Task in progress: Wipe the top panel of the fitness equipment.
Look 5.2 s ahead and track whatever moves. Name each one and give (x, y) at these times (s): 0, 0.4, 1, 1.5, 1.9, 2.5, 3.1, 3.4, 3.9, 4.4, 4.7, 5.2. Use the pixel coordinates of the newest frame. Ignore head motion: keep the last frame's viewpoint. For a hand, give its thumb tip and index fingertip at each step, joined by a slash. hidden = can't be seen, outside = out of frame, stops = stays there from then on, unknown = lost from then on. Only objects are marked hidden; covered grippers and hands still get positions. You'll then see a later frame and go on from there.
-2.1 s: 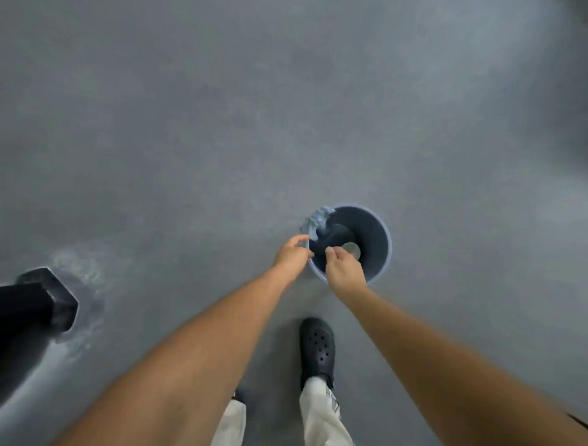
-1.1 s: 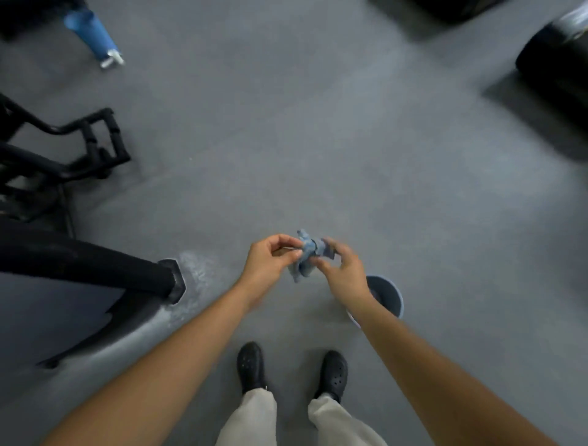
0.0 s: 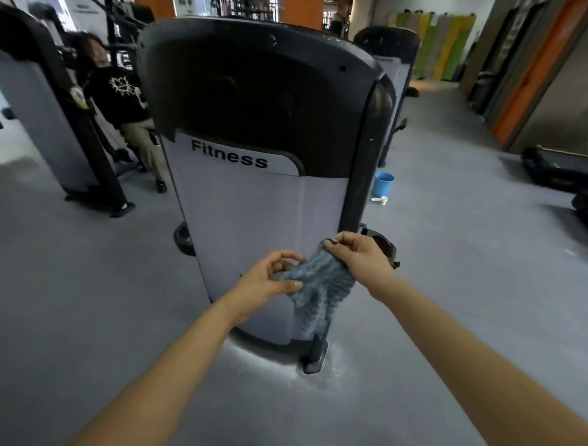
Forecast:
blue-grey patterned rag: (320, 285) (242, 271) (186, 220) (173, 216) (154, 190) (119, 189) (110, 192) (112, 180) (127, 210) (120, 205) (116, 185) (117, 191)
left hand: (300, 286)/(300, 267) (209, 255)/(215, 244) (154, 224)/(159, 217) (133, 215)/(134, 214) (152, 183)/(156, 180) (127, 172)/(132, 172) (110, 161)/(114, 160) (106, 150)/(108, 150) (124, 201)/(132, 196) (116, 201)/(128, 194) (106, 173)/(118, 162) (112, 187)/(120, 184)
right hand: (327, 244)/(326, 252) (244, 225)/(244, 236) (196, 192)/(193, 200) (187, 184)/(187, 196) (161, 177)/(155, 176) (130, 170)/(123, 173) (123, 184)/(128, 185) (123, 171)/(132, 172) (131, 199)/(149, 187) (126, 201)/(132, 188) (123, 188)/(133, 174) (131, 192)/(127, 185)

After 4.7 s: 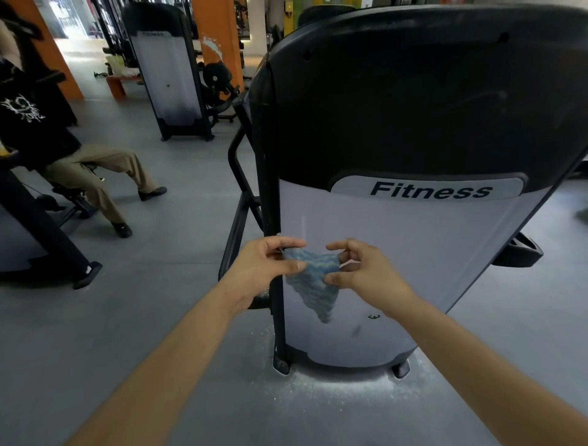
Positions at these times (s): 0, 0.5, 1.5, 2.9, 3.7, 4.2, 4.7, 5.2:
blue-grey patterned rag: (314, 279) (310, 286) (291, 211) (282, 126) (281, 105) (285, 159) (293, 157) (309, 62)
left hand: (303, 266)/(304, 244) (299, 282)/(308, 273) (300, 215)/(292, 207) (261, 124)/(259, 76) (254, 114)/(257, 70) (250, 112)/(256, 71) (258, 101)/(264, 59) (269, 98)/(272, 53)
right hand: (326, 280)/(327, 253) (332, 281)/(338, 274) (290, 239)/(292, 218) (293, 152)/(283, 121) (296, 131)/(286, 96) (301, 184)/(278, 155) (304, 184)/(289, 150) (304, 101)/(312, 64)

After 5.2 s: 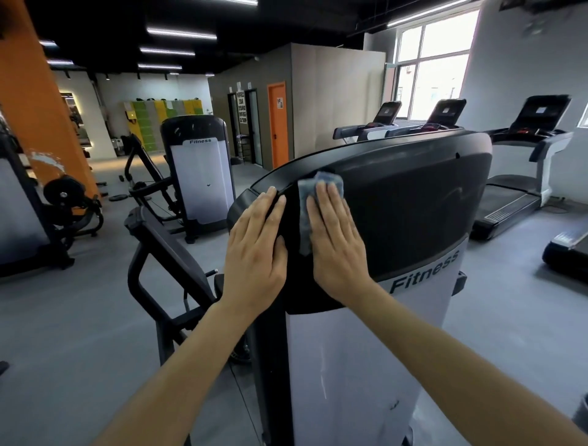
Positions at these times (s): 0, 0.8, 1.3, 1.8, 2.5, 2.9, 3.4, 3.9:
blue-grey patterned rag: (314, 195) (322, 252) (336, 192) (344, 200) (355, 162) (354, 239) (363, 201) (367, 207)
left hand: (276, 238)/(276, 195) (292, 237)/(282, 193) (295, 236)/(282, 194) (303, 240)/(285, 192) (324, 210)/(315, 171) (330, 208)/(324, 168) (329, 210)/(332, 169) (336, 213)/(332, 172)
right hand: (317, 232)/(321, 197) (325, 281)/(322, 252) (333, 226)/(344, 193) (343, 234)/(350, 198) (356, 193)/(362, 154) (363, 267)/(354, 238) (368, 235)/(365, 204) (376, 232)/(375, 202)

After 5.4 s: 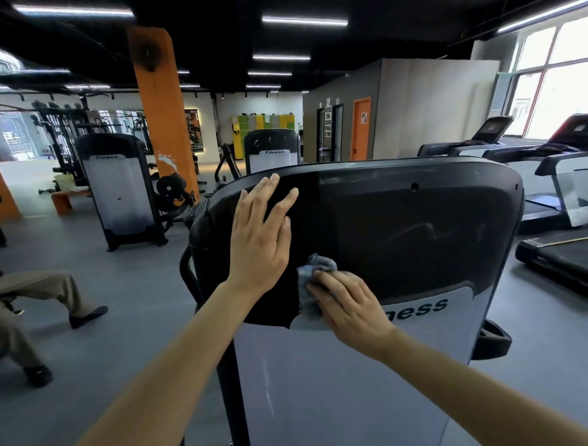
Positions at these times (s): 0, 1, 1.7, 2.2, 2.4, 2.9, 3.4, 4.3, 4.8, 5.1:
blue-grey patterned rag: (312, 279) (330, 187) (339, 233) (342, 221) (340, 277) (355, 233) (356, 213) (372, 214) (385, 176) (364, 264)
left hand: (281, 216)/(289, 186) (294, 221)/(287, 188) (306, 245)/(304, 196) (315, 249)/(313, 200) (314, 251)/(312, 202) (317, 251)/(320, 199) (322, 236)/(327, 186) (334, 224)/(330, 181) (341, 231)/(344, 182) (344, 237)/(346, 185)
right hand: (324, 298)/(314, 277) (339, 207)/(339, 181) (351, 253)/(345, 231) (355, 235)/(350, 217) (354, 290)/(346, 276) (370, 245)/(363, 233) (373, 228)/(364, 207) (388, 229)/(376, 212) (403, 188)/(391, 171) (383, 278)/(366, 261)

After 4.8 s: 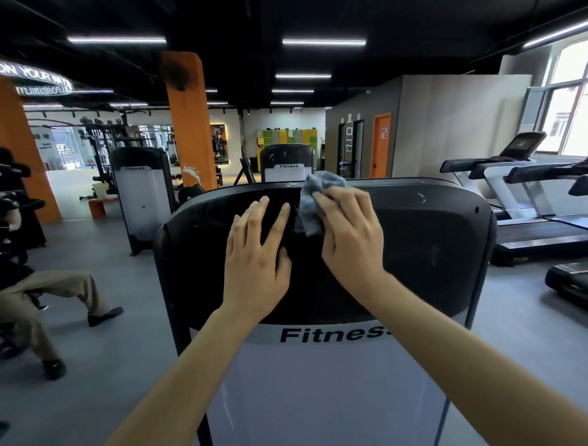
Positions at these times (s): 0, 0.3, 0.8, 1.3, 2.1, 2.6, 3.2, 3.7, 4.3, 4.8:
blue-grey patterned rag: (316, 197) (307, 281) (313, 296) (322, 274) (325, 288) (337, 207) (348, 204) (347, 236) (355, 258) (352, 295)
left hand: (280, 248)/(279, 202) (282, 254)/(280, 205) (286, 266)/(286, 218) (284, 264)/(292, 219) (295, 243)/(309, 202) (302, 243)/(309, 203) (313, 251)/(309, 203) (315, 253)/(319, 205) (330, 243)/(327, 201) (335, 241)/(339, 200)
right hand: (332, 210)/(324, 192) (325, 297)/(309, 279) (331, 311)/(317, 296) (340, 287)/(326, 274) (345, 304)/(328, 286) (351, 227)/(342, 209) (365, 218)/(354, 206) (364, 246)/(353, 235) (371, 267)/(358, 256) (371, 302)/(352, 290)

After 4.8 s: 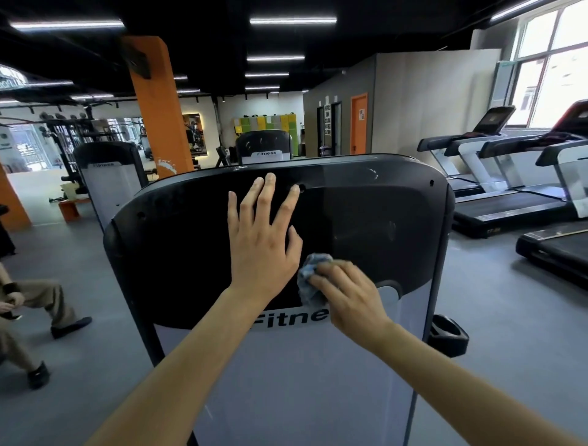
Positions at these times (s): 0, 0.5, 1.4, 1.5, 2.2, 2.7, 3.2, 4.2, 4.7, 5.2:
blue-grey patterned rag: (312, 277) (319, 230) (328, 214) (331, 185) (337, 232) (335, 274) (338, 288) (349, 191) (353, 224) (360, 219)
left hand: (289, 223)/(288, 180) (285, 217)/(286, 178) (300, 234)/(286, 180) (302, 235)/(286, 181) (308, 247)/(297, 189) (309, 249)/(303, 195) (311, 249)/(306, 194) (332, 202)/(325, 174) (330, 202)/(329, 168) (334, 205)/(329, 170)
right hand: (331, 282)/(313, 271) (333, 243)/(324, 227) (340, 217)/(331, 212) (348, 188)/(338, 181) (352, 237)/(342, 227) (353, 285)/(340, 277) (357, 300)/(343, 292) (365, 211)/(355, 191) (367, 235)/(357, 220) (376, 233)/(363, 217)

